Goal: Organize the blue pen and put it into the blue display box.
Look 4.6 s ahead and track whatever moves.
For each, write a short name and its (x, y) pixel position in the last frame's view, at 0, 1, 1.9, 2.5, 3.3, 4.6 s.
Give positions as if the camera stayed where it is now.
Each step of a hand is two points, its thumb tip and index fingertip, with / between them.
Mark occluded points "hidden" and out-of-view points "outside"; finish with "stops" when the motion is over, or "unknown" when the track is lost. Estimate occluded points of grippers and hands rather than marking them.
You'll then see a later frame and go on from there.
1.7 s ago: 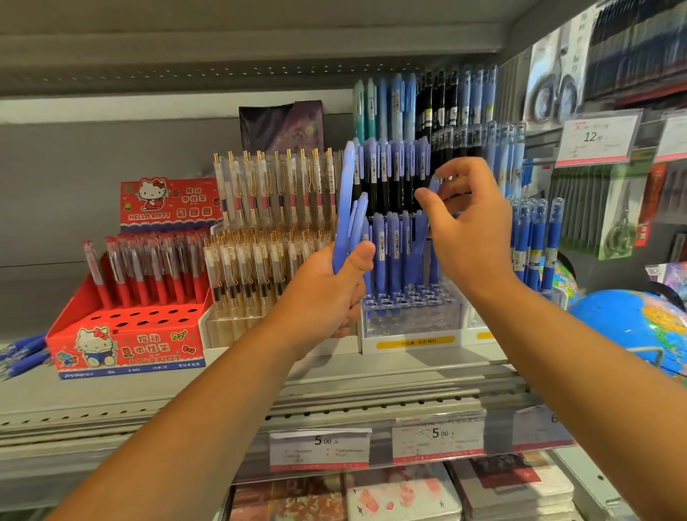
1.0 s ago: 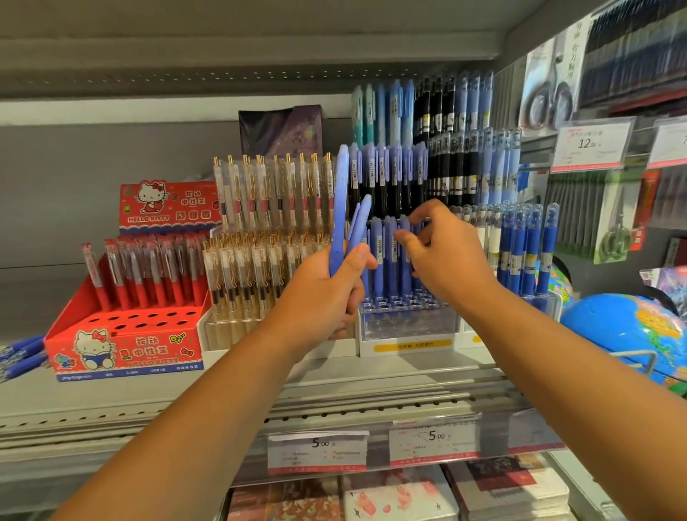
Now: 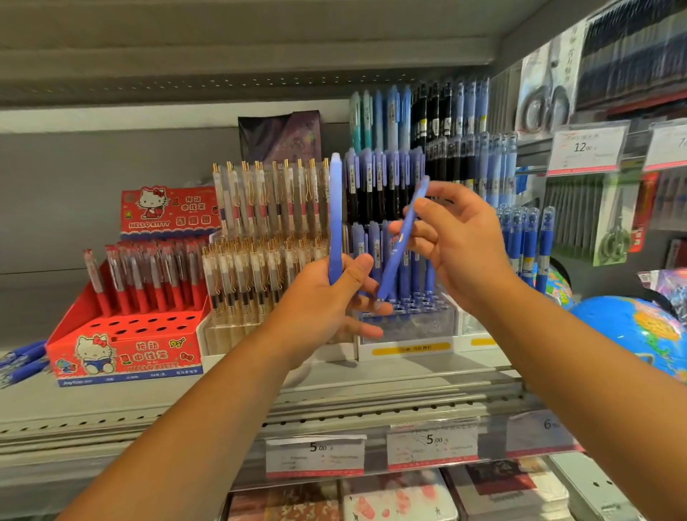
blue pen: (403, 240) (419, 265) hidden hidden hidden hidden
blue pen: (336, 223) (398, 231) (393, 243) (441, 228) (432, 260) hidden
left hand: (371, 258)/(374, 290) (359, 260)/(376, 276) (380, 279)/(381, 284) (397, 265)/(391, 213) (386, 274)/(388, 208) (119, 327)/(124, 282)
right hand: (416, 201)/(415, 190) (419, 239)/(420, 213) (408, 218)/(415, 183) (436, 204)/(449, 171) (431, 239)/(433, 209) (189, 310)/(198, 262)

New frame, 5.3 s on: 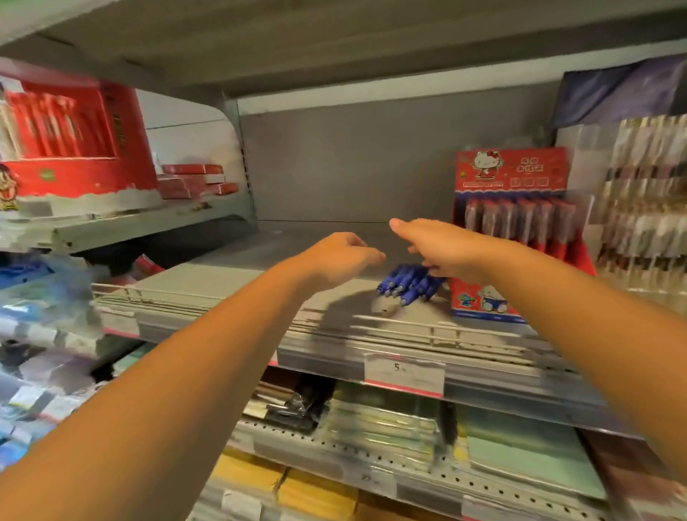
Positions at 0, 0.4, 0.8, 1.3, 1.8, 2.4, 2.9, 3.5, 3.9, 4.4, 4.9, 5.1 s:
bunch of blue pens: (413, 281) (409, 278) (406, 280) (404, 282) (403, 285) (395, 285) (366, 206) (649, 233) outside outside outside outside
blue pen: hidden hidden hidden hidden (435, 194) (432, 211) (461, 221) outside outside outside outside outside
left hand: (383, 253)/(371, 254) (409, 267)/(392, 275) unknown
right hand: (387, 218)/(395, 231) (380, 232)/(391, 235) unknown

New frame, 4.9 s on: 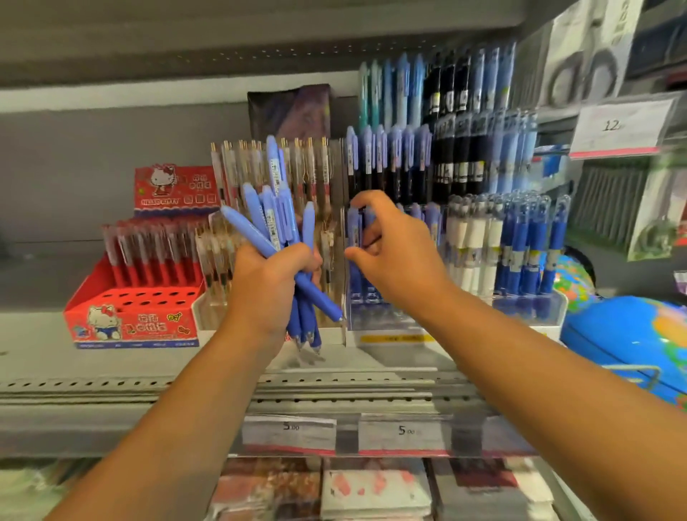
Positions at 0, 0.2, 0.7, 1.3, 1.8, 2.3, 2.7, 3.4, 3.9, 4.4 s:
bunch of blue pens: (289, 255) (293, 256) (301, 270) (294, 266) (301, 269) (310, 270) (311, 269) (317, 274) (305, 270) (307, 267)
blue pen: hidden hidden (325, 267) (364, 256) (390, 234) (373, 254) (372, 254) (369, 255) stops
blue pen: hidden hidden hidden hidden hidden hidden hidden (328, 256) (393, 229) (397, 234)
left hand: (311, 258)/(315, 256) (313, 267)/(307, 272) (324, 268)/(329, 253) (317, 271)/(296, 281) (321, 263)/(311, 264) (333, 253)/(329, 249) (334, 250)/(333, 249) (344, 252)/(348, 222) (328, 241)/(333, 245) (332, 243)/(337, 244)
right hand: (346, 245)/(351, 201) (348, 254)/(352, 209) (337, 251)/(324, 234) (383, 216)/(378, 207) (398, 198)/(403, 174) (372, 225)/(380, 208) (366, 236)/(378, 221) (331, 243)/(328, 246) (392, 199)/(410, 174) (384, 211)/(407, 168)

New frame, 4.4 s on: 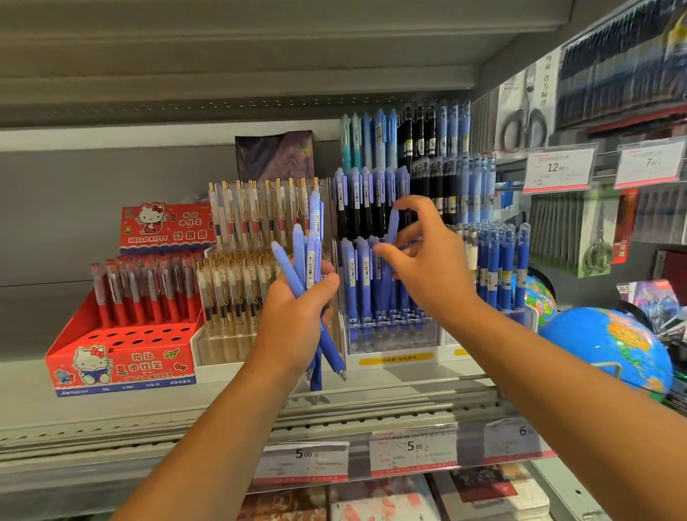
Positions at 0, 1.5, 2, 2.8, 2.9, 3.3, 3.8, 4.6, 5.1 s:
blue pen: hidden (378, 243) (410, 253) (405, 276) (406, 276) hidden hidden hidden hidden
blue pen: hidden hidden hidden hidden hidden (329, 312) (336, 314) (417, 252) (415, 259)
left hand: (333, 271)/(340, 271) (338, 275)/(341, 263) (326, 283)/(337, 267) (326, 283)/(318, 249) (327, 280)/(323, 241) (332, 274)/(323, 241) (332, 274)/(338, 264) (333, 285)/(329, 263) (334, 282)/(327, 263)
right hand: (376, 241)/(394, 203) (392, 208)/(395, 199) (414, 220)/(419, 197) (391, 261)/(397, 241) (392, 261)/(398, 237) (338, 271)/(338, 267) (343, 273)/(343, 269) (432, 206)/(421, 188) (426, 218)/(414, 203)

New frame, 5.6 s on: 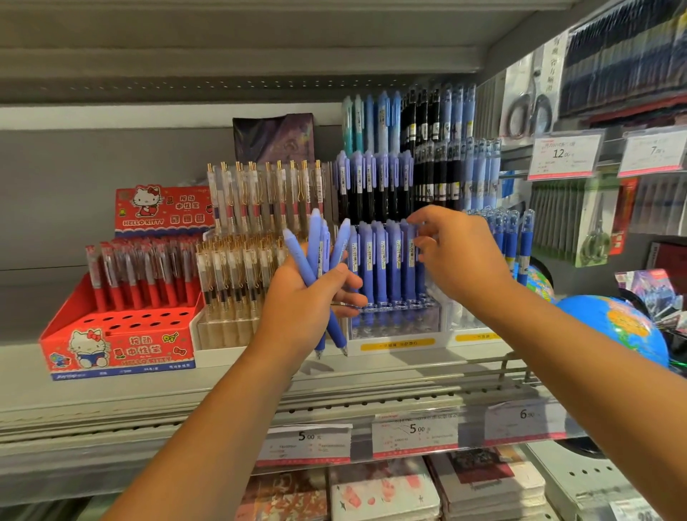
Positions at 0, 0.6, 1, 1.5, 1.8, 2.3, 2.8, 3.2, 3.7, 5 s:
bunch of blue pens: (320, 285) (325, 289) (326, 291) (318, 287) (320, 288) (321, 285) (323, 286) (321, 287) (297, 276) (330, 277)
blue pen: hidden (344, 282) (352, 291) (427, 239) (433, 240) (423, 264) hidden hidden hidden hidden
blue pen: hidden hidden hidden hidden hidden (338, 268) (341, 281) (348, 286) (373, 249) hidden
left hand: (341, 265)/(348, 253) (351, 267)/(357, 247) (352, 269)/(364, 256) (339, 256)/(353, 257) (342, 257)/(337, 261) (342, 257)/(349, 253) (346, 259)/(353, 256) (349, 256)/(362, 257) (318, 232)/(309, 247) (337, 249)/(349, 238)
right hand: (423, 232)/(409, 215) (355, 242)/(354, 234) (369, 244)/(369, 234) (440, 196)/(443, 175) (441, 201)/(441, 180) (423, 235)/(425, 214) (410, 224)/(413, 200) (358, 239)/(350, 223) (379, 207)/(383, 185) (364, 226)/(361, 207)

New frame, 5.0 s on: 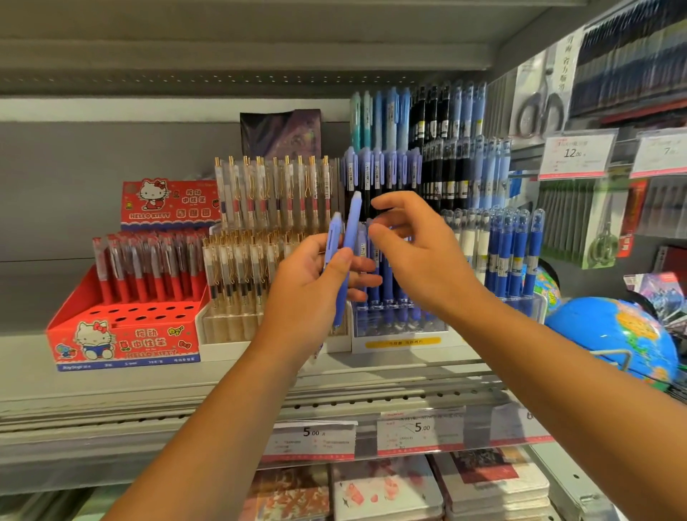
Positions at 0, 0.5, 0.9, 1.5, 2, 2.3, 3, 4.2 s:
blue pen: (347, 260) (372, 263) (394, 242) (375, 267) hidden hidden hidden hidden
blue pen: (328, 277) (339, 282) (343, 277) (346, 282) (357, 286) (372, 291) (412, 245) hidden
left hand: (345, 245)/(357, 234) (354, 249)/(373, 236) (358, 253)/(352, 230) (361, 258)/(348, 238) (361, 260)/(357, 239) (378, 276)/(375, 249) (386, 291)/(373, 214) (384, 271)/(352, 211)
right hand: (373, 222)/(370, 204) (383, 219)/(382, 204) (402, 198)/(404, 177) (371, 246)/(374, 223) (371, 231)/(375, 210) (363, 247)/(371, 230) (419, 199)/(429, 181) (388, 255)/(409, 200)

